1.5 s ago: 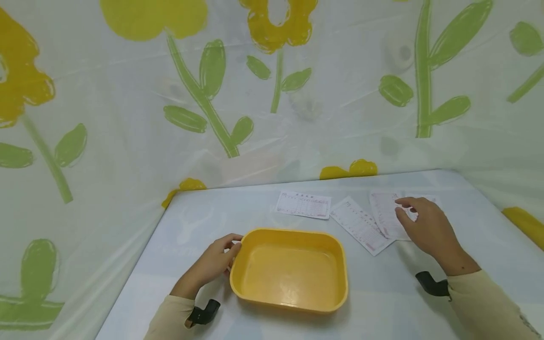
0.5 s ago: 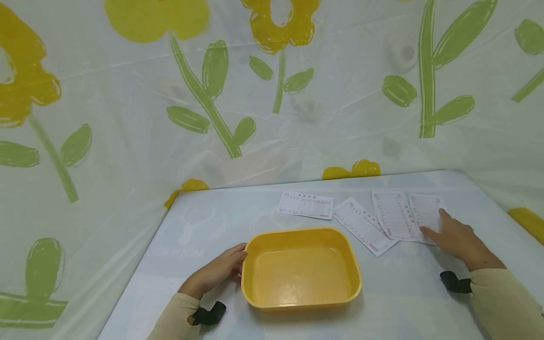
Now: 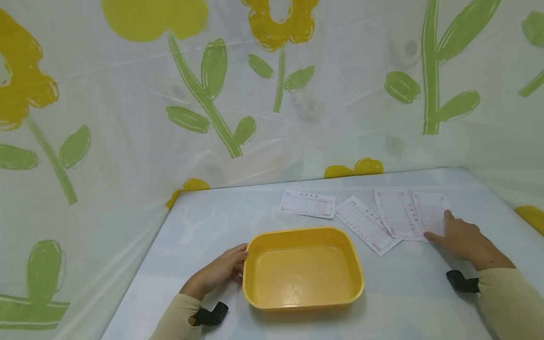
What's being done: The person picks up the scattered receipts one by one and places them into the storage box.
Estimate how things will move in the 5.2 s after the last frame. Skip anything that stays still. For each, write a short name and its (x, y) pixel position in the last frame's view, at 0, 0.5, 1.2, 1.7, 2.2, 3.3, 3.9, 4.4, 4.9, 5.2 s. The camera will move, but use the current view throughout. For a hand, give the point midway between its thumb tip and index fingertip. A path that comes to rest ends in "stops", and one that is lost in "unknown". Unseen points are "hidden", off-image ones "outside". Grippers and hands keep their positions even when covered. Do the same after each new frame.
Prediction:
white paper receipt: (433, 213) (430, 208) (432, 217) (432, 218) (432, 220) (426, 218) (416, 214) (401, 219) (383, 226) (377, 230)
right hand: (438, 225) (438, 224) (440, 223) (442, 220) (458, 218) (456, 212) (450, 205) (435, 204) (418, 206) (411, 208)

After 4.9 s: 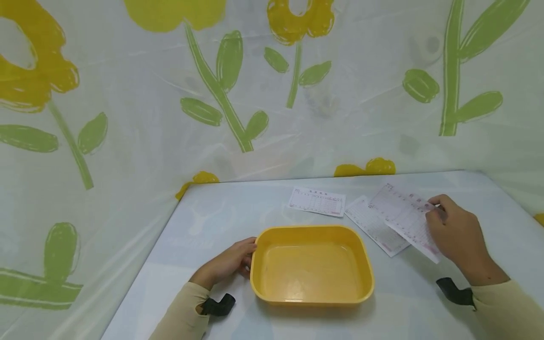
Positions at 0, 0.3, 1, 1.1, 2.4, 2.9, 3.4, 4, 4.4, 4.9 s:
white paper receipt: (405, 219) (400, 222) (360, 237) (357, 237) (315, 261) stops
right hand: (433, 208) (425, 210) (382, 223) (378, 224) (320, 244) (321, 249) (320, 247) (322, 249) (323, 251) (324, 255)

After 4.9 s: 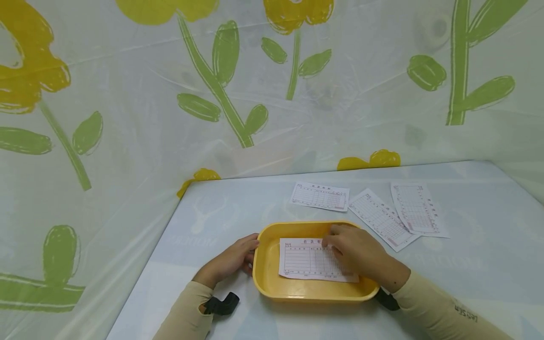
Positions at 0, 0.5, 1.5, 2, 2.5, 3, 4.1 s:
right hand: (328, 251) (325, 256) (324, 256) (328, 236) (350, 211) (373, 200) (418, 202)

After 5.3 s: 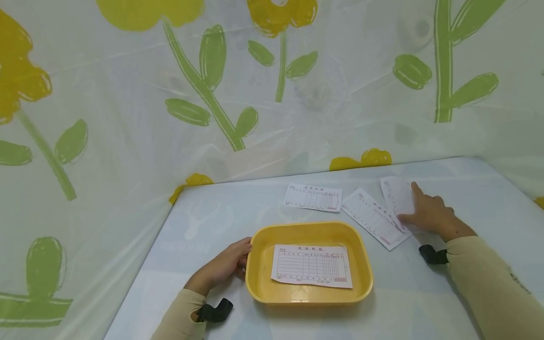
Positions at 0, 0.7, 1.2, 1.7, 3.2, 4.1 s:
white paper receipt: (400, 201) (396, 198) (396, 201) (391, 197) (353, 192) (326, 215)
right hand: (409, 203) (406, 197) (414, 189) (412, 181) (374, 179) (344, 201)

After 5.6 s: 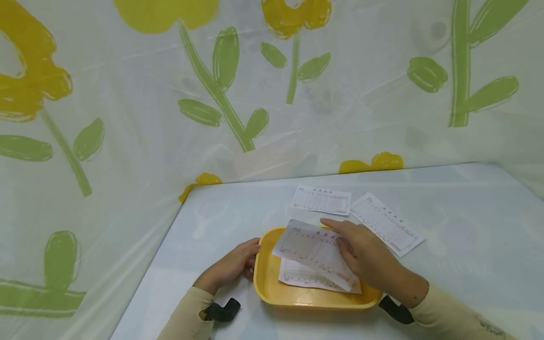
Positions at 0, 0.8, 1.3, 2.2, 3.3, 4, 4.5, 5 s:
white paper receipt: (317, 253) (316, 263) (321, 271) (324, 274) stops
right hand: (327, 235) (321, 243) (322, 257) (322, 265) (322, 266) (319, 264) (321, 257) (332, 238)

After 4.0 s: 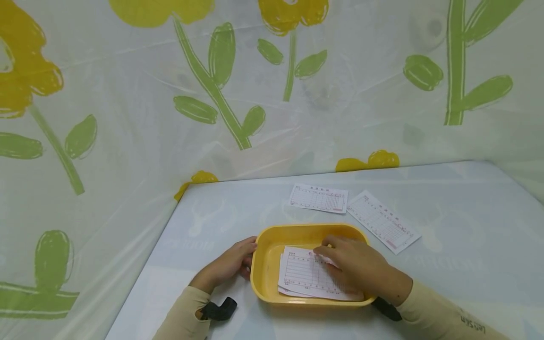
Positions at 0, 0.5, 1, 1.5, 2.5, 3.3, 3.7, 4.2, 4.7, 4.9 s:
white paper receipt: (383, 221) (383, 221) (383, 221) (383, 221) (383, 221) (370, 215) stops
right hand: (316, 262) (318, 254) (329, 236) (343, 220) (368, 207) (372, 219) stops

